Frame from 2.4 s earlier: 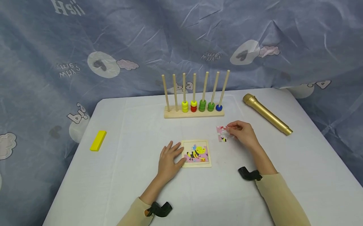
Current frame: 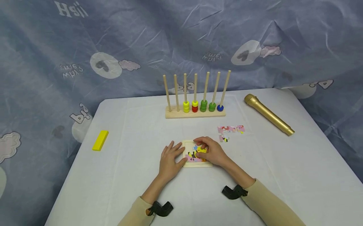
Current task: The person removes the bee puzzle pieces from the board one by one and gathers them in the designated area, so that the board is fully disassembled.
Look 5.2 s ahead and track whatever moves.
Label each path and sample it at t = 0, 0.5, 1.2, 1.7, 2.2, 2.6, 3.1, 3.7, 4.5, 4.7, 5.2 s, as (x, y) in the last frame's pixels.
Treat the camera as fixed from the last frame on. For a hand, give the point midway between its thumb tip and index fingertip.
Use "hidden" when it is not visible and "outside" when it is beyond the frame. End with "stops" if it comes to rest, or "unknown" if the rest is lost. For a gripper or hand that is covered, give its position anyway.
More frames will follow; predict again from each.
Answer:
puzzle piece with blue wings and striped bee body: (197, 150) (197, 150) (196, 149) (197, 149) (196, 148) (197, 145) (198, 141) (221, 133) (236, 132) (234, 134) (233, 137)
right hand: (199, 148) (200, 149) (199, 149) (199, 149) (200, 145) (202, 143) (204, 140) (227, 131) (243, 130) (242, 132) (241, 135)

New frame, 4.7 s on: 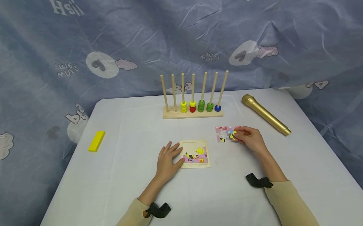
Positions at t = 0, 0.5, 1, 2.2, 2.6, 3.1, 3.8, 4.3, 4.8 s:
right hand: (239, 132) (238, 135) (238, 136) (236, 128) (220, 134) (208, 141) (207, 145) (207, 147) (207, 150)

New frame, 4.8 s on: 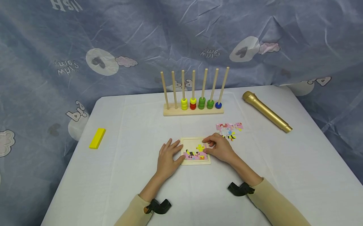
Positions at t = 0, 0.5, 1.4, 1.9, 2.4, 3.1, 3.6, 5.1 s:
puzzle piece with yellow bee head: (202, 148) (202, 148) (205, 142) (235, 129) (242, 132) stops
right hand: (208, 147) (208, 148) (212, 139) (241, 125) (250, 128) (248, 131) (251, 126) (198, 142)

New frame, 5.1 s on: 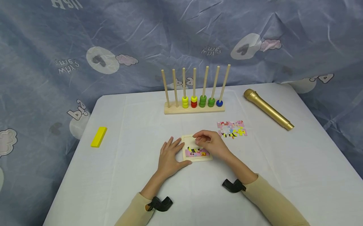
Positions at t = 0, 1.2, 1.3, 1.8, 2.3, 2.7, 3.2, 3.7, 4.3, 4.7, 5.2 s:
pink corner puzzle piece with bee tail: (189, 153) (189, 153) (189, 153) (189, 153) (189, 153) (189, 153) (189, 153) (188, 152) (205, 134) (224, 133) (226, 138)
right hand: (199, 140) (194, 152) (194, 152) (195, 153) (195, 154) (195, 154) (195, 154) (195, 150) (211, 132) (229, 131) (231, 137)

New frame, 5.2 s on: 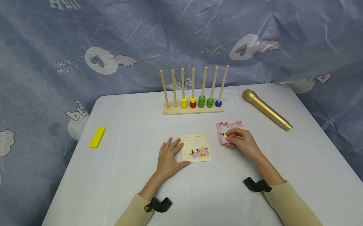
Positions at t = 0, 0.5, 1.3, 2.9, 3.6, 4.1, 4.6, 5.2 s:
right hand: (230, 137) (228, 140) (228, 142) (204, 142) (200, 151) (200, 153) stops

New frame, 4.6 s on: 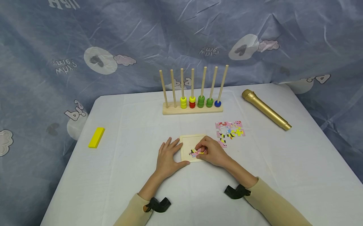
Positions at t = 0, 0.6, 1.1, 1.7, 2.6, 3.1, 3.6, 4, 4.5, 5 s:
pink edge puzzle piece with bee legs: (195, 153) (195, 153) (194, 153) (207, 143) (233, 142) (231, 143) (231, 143) (231, 143) (231, 143) hidden
right hand: (200, 154) (200, 154) (200, 151) (213, 138) (240, 138) (239, 140) (239, 141) (239, 141) (240, 132) (218, 135)

